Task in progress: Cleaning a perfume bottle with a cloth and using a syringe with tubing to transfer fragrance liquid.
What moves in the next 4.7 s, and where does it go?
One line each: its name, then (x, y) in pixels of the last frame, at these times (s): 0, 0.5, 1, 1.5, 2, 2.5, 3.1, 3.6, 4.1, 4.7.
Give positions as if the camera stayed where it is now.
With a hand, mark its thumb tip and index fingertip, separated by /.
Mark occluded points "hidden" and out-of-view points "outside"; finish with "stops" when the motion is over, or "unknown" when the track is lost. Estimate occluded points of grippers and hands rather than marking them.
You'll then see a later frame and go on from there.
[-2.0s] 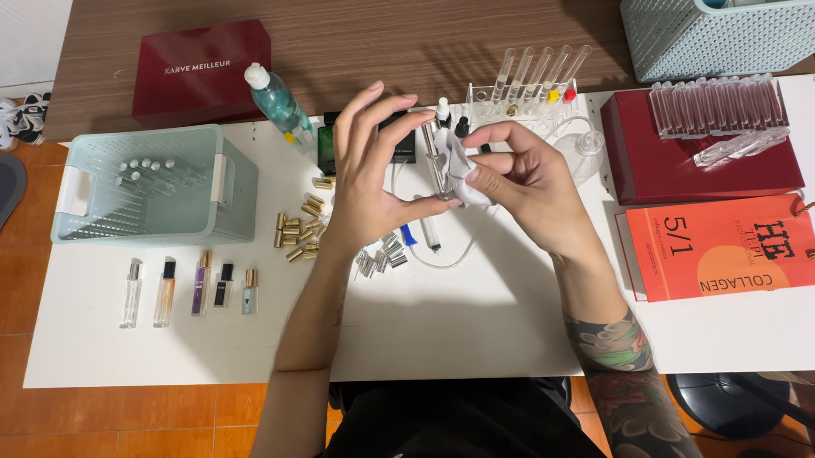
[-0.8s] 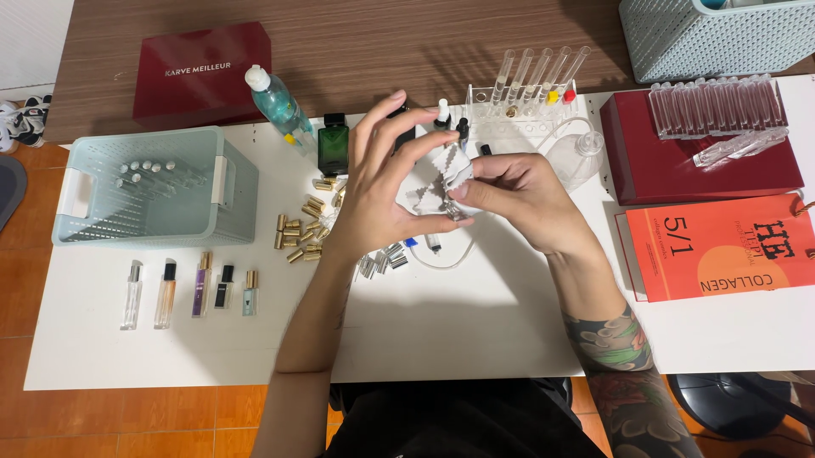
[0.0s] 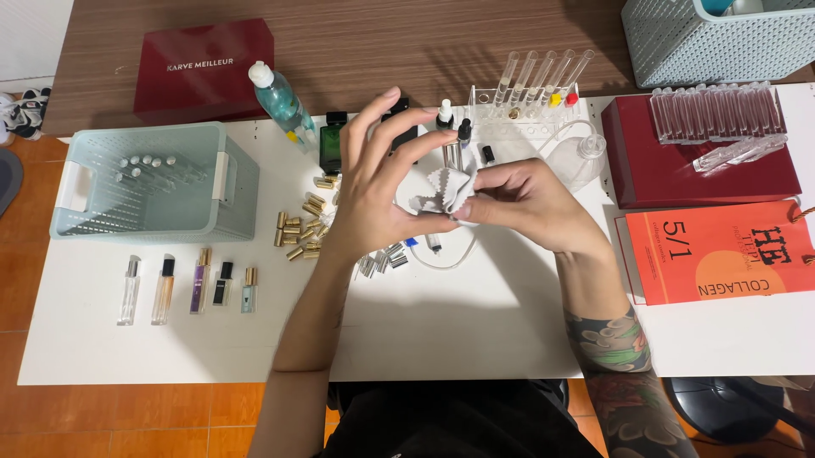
slim clear perfume bottle with silver cap: (452, 178) (464, 200) (485, 170) (485, 170) (486, 177) (495, 175) (489, 175) (495, 177) (472, 172) (486, 179)
light grey cleaning cloth: (448, 188) (470, 164) (521, 137) (515, 145) (522, 148) (545, 136) (525, 139) (541, 132) (496, 146) (521, 134)
left hand: (462, 221)/(451, 143) (463, 244)/(451, 181) (460, 191)/(459, 175) (464, 201)/(449, 176) (470, 209)/(454, 183) (476, 218)/(467, 194) (476, 211)/(462, 188) (481, 215)/(467, 191) (469, 211)/(456, 191) (473, 220)/(459, 195)
right hand: (468, 206)/(459, 199) (480, 190)/(469, 172) (511, 165)/(514, 143) (509, 171)/(512, 142) (509, 170)/(513, 149) (528, 157)/(525, 140) (511, 167)/(507, 145) (528, 149)/(522, 139) (495, 173)/(486, 153) (508, 158)/(501, 135)

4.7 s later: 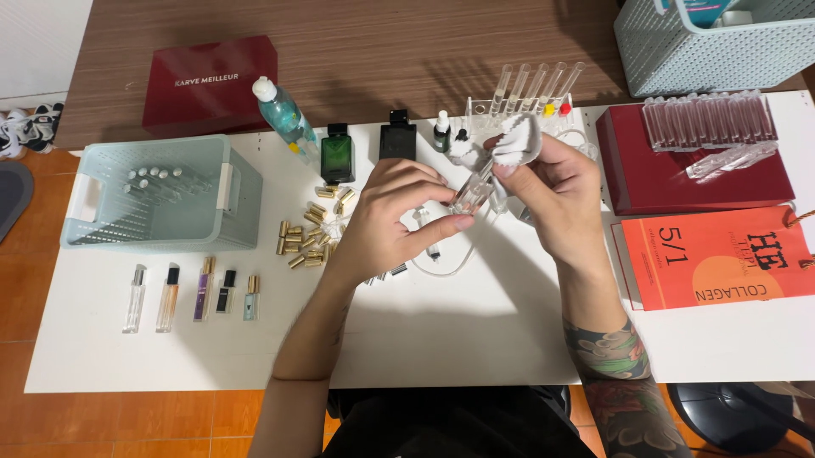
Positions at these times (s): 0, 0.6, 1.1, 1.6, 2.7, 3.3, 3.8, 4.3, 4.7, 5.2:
slim clear perfume bottle with silver cap: (479, 186) (476, 192) (457, 191) (474, 182) (428, 176) (434, 170) (440, 180) (441, 183) (444, 182) (293, 137)
light grey cleaning cloth: (512, 142) (500, 154) (485, 159) (505, 137) (461, 163) (461, 184) (539, 236) (522, 232) (525, 234) (531, 240)
left hand: (467, 226)/(453, 202) (470, 227)/(454, 203) (466, 220)/(445, 197) (466, 219)/(453, 200) (425, 185)/(415, 163) (428, 171)/(415, 154) (449, 184)/(444, 172) (450, 188)/(446, 177) (452, 187)/(447, 176) (282, 142)/(266, 135)
right hand: (500, 166)/(493, 144) (490, 177)/(479, 159) (474, 189)/(464, 172) (490, 164)/(480, 150) (456, 190)/(446, 188) (473, 202)/(461, 165) (532, 252)/(539, 221) (534, 246)/(540, 227) (534, 247)/(538, 231) (546, 246)/(545, 236)

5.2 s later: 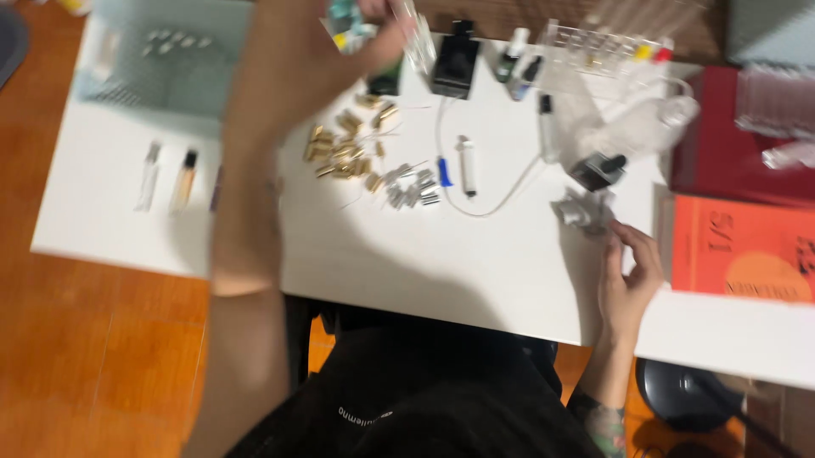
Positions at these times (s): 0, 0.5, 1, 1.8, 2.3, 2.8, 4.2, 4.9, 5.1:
slim clear perfume bottle with silver cap: (415, 36) (195, 18) (217, 38) (281, 97) stops
plastic syringe with white plunger: (466, 165) (466, 165) (466, 165) (466, 165) (466, 165) (574, 181) (651, 207) (660, 206) (663, 207)
clear tubing with blue connector: (484, 214) (484, 214) (484, 214) (484, 214) (491, 235) (510, 243) (544, 184) stops
left hand: (399, 39)/(385, 25) (176, 10)/(163, 4) (203, 61)/(190, 49) (455, 138)/(446, 126) (475, 124)/(467, 121) (497, 179)/(488, 165) (552, 192)/(549, 183) (548, 173)/(544, 167) (542, 167)/(539, 161)
right hand: (612, 240)/(614, 228) (609, 254)/(610, 246) (606, 264)/(610, 248) (597, 264)/(598, 249) (524, 219)/(501, 190) (545, 193)/(548, 170) (612, 216)/(634, 178) (623, 213)/(645, 174) (627, 211)/(650, 173)

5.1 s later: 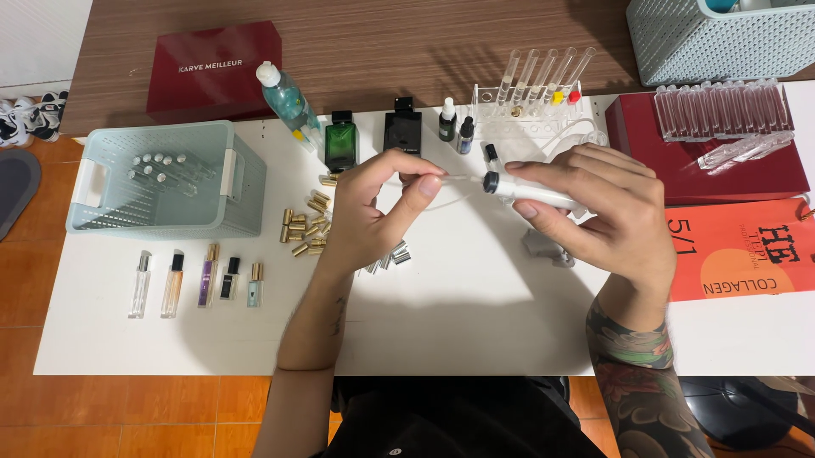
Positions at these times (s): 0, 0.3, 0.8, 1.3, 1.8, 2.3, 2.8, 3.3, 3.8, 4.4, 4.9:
plastic syringe with white plunger: (530, 192) (528, 191) (528, 192) (530, 195) (529, 198) (526, 204) (523, 207) (518, 209) (513, 208) (524, 205) (518, 213)
clear tubing with blue connector: (450, 200) (452, 200) (460, 188) (467, 191) (467, 192) (470, 196) (466, 197) (461, 198) (460, 197) (451, 193) (470, 205)
left hand: (437, 184)/(436, 179) (440, 184)/(439, 179) (445, 191)/(447, 176) (450, 192)/(453, 180) (451, 191)/(453, 180) (456, 199)/(458, 186) (449, 187)/(456, 184) (436, 184)/(449, 188) (431, 181)/(447, 187) (457, 194)/(455, 180) (466, 200)/(456, 193)
right hand: (519, 203)/(521, 166) (518, 203)/(516, 166) (519, 209)/(517, 170) (520, 209)/(520, 172) (518, 210)/(520, 177) (518, 220)/(516, 186) (515, 223)/(514, 189) (509, 223)/(507, 190) (501, 222)/(501, 188) (512, 221)/(516, 187) (510, 226)/(518, 196)

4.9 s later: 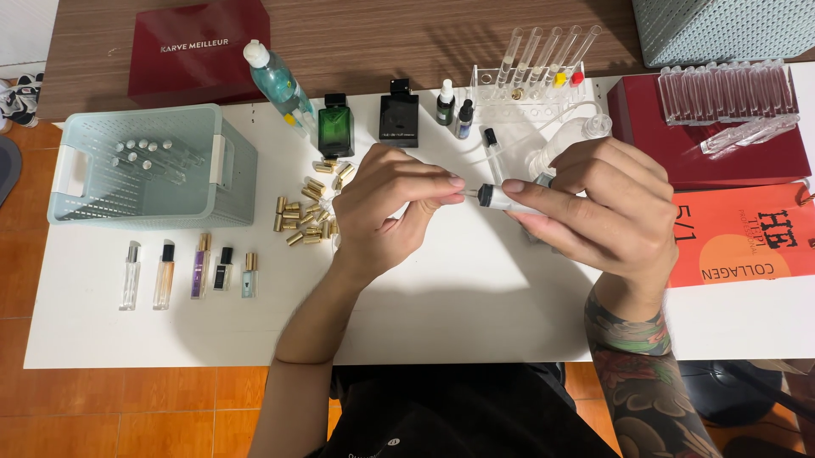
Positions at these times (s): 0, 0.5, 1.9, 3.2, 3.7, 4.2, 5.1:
plastic syringe with white plunger: (517, 201) (630, 161) (530, 200) (471, 218) (471, 242) (456, 238) (445, 239)
clear tubing with blue connector: (466, 193) (492, 117) (448, 135) (412, 145) (432, 165) (426, 164) (413, 146)
left hand: (463, 189)/(452, 181) (433, 148)/(452, 161) (502, 190)/(540, 180) (443, 195)/(475, 204) (457, 213)/(475, 231) (437, 208)/(466, 227) (414, 179)/(442, 200)
right hand: (509, 215)/(517, 184) (595, 164)/(628, 128) (520, 222)/(528, 155) (492, 262)/(497, 256) (473, 270)/(473, 283) (467, 269)/(462, 268) (460, 282)/(465, 291)

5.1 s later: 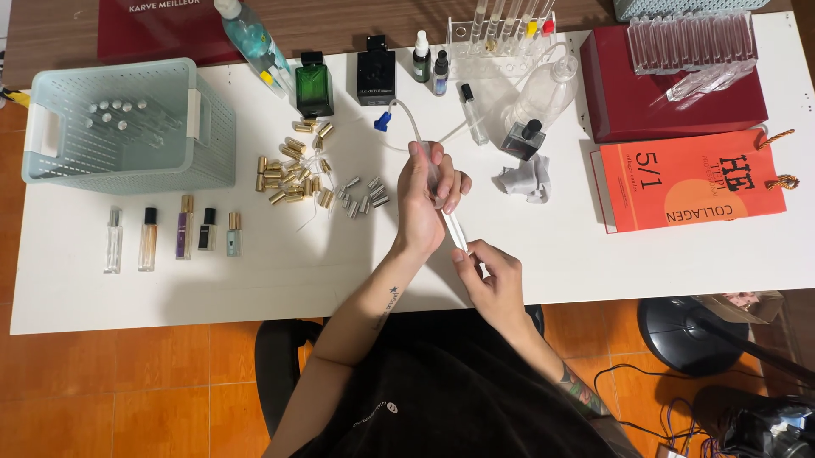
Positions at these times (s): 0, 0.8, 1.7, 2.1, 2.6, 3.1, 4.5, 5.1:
plastic syringe with white plunger: (442, 207) (449, 205) (592, 57) (560, 70) (573, 73) (582, 84) (583, 95) (613, 102)
clear tubing with blue connector: (406, 111) (402, 94) (471, 197) (473, 205) (453, 201) (448, 201) (454, 202) (463, 206)
left hand: (408, 144)/(437, 166) (407, 133)/(442, 154) (467, 154)/(486, 126) (487, 154)/(476, 151) (471, 150)/(477, 152) (470, 149)/(476, 152) (476, 152)/(485, 154) (478, 159)/(489, 169)
right hand: (457, 251)/(462, 260) (483, 250)/(478, 273) (688, 4)/(602, 7) outside (690, 41)/(568, 90) (726, 42)/(604, 116) (702, 33)/(619, 111) (736, 29)/(644, 112)

